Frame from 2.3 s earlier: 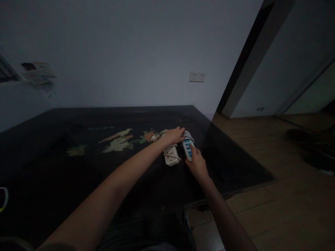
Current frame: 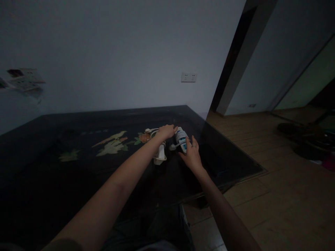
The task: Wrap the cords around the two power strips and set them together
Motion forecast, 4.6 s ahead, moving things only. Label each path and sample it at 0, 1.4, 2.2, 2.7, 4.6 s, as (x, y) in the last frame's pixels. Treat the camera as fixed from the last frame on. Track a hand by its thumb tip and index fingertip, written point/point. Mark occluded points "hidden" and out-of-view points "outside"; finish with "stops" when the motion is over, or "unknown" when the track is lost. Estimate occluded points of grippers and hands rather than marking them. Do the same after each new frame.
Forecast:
white Philips power strip: (159, 149) (151, 145) (152, 136) (151, 136) (143, 136)
left hand: (179, 127)/(174, 129) (158, 135)/(165, 132) (155, 139)/(159, 134) (152, 140)/(156, 132) (151, 154)/(150, 148)
right hand: (181, 151)/(185, 137) (150, 153)/(156, 140) (160, 143)/(175, 132) (161, 143)/(170, 132) unknown

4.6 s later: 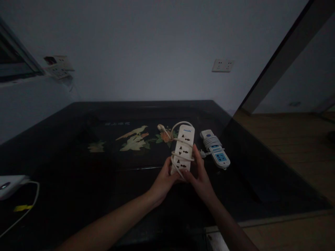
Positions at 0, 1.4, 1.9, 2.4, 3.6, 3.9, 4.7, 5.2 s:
white Philips power strip: (183, 150) (162, 152) (162, 162) (131, 150) (101, 158) (92, 153) (159, 208) (156, 165)
left hand: (185, 168)/(180, 157) (159, 169)/(160, 156) (140, 200)/(158, 159) (113, 197)/(126, 157) (60, 195)/(94, 162) (86, 174)/(84, 157) (129, 239)/(150, 195) (146, 180)/(151, 167)

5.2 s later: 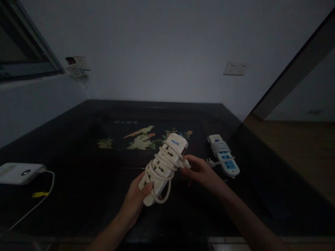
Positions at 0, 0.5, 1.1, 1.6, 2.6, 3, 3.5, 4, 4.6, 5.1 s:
white Philips power strip: (163, 167) (178, 165) (195, 155) (196, 151) (196, 152) (196, 153) (199, 155) (202, 155) (198, 152) (190, 150)
left hand: (154, 181)/(158, 168) (176, 175)/(174, 167) (200, 161)/(193, 174) (200, 157)/(188, 169) (198, 144)/(191, 131) (197, 143)/(192, 136) (203, 145)/(201, 141) (205, 146)/(205, 136) (199, 141)/(200, 134) (194, 137)/(193, 131)
right hand: (179, 170)/(177, 162) (185, 161)/(186, 162) (195, 146)/(201, 152) (197, 140)/(199, 146) (199, 141)/(199, 142) (199, 143)/(197, 146) (204, 144)/(201, 143) (200, 177)/(203, 154) (199, 170)/(201, 151) (208, 155)/(205, 149)

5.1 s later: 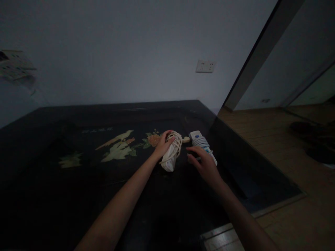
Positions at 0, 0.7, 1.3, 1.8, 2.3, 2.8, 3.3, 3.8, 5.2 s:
white Philips power strip: (171, 151) (173, 151) (175, 152) (171, 151) (170, 152) (171, 152) (176, 149) (180, 151) (176, 155)
left hand: (174, 137)/(173, 131) (174, 139)/(173, 137) (175, 141)/(175, 136) (172, 138)/(170, 131) (170, 137)/(171, 136) (171, 166)/(168, 153) (167, 169)/(175, 151) (173, 172)/(183, 163) (158, 168)/(159, 155)
right hand: (187, 155)/(185, 149) (171, 170)/(170, 149) (173, 171)/(174, 151) (180, 156)/(179, 145) (172, 146)/(176, 135) (175, 144)/(175, 138) (182, 141)/(179, 138) (194, 138)/(191, 133) unknown

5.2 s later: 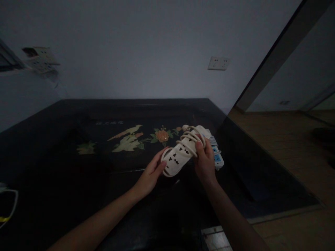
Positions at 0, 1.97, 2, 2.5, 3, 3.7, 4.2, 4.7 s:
white Philips power strip: (183, 151) (142, 185) (140, 186) (108, 152) (137, 171) (107, 148) (84, 164) (120, 230)
left hand: (166, 161)/(167, 149) (108, 198)/(136, 174) (107, 197)/(134, 175) (77, 169)/(109, 154) (107, 190)/(122, 168) (90, 159)/(106, 152) (33, 189)/(83, 165) (64, 250)/(108, 213)

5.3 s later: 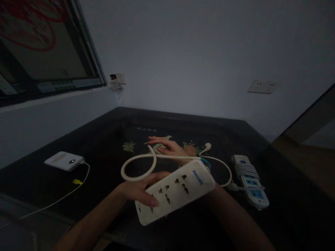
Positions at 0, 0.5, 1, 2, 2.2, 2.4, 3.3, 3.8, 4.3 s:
white Philips power strip: (174, 192) (162, 199) (157, 179) (148, 139) (147, 154) (151, 156) (150, 151) (152, 155) (155, 174)
right hand: (157, 150)/(149, 142) (148, 173)/(143, 176) (158, 161)/(158, 156) (146, 186)/(145, 190) (156, 178)/(152, 181) (164, 174)/(159, 182) (173, 174)/(178, 188) (173, 174)/(178, 187) (180, 155)/(186, 163)

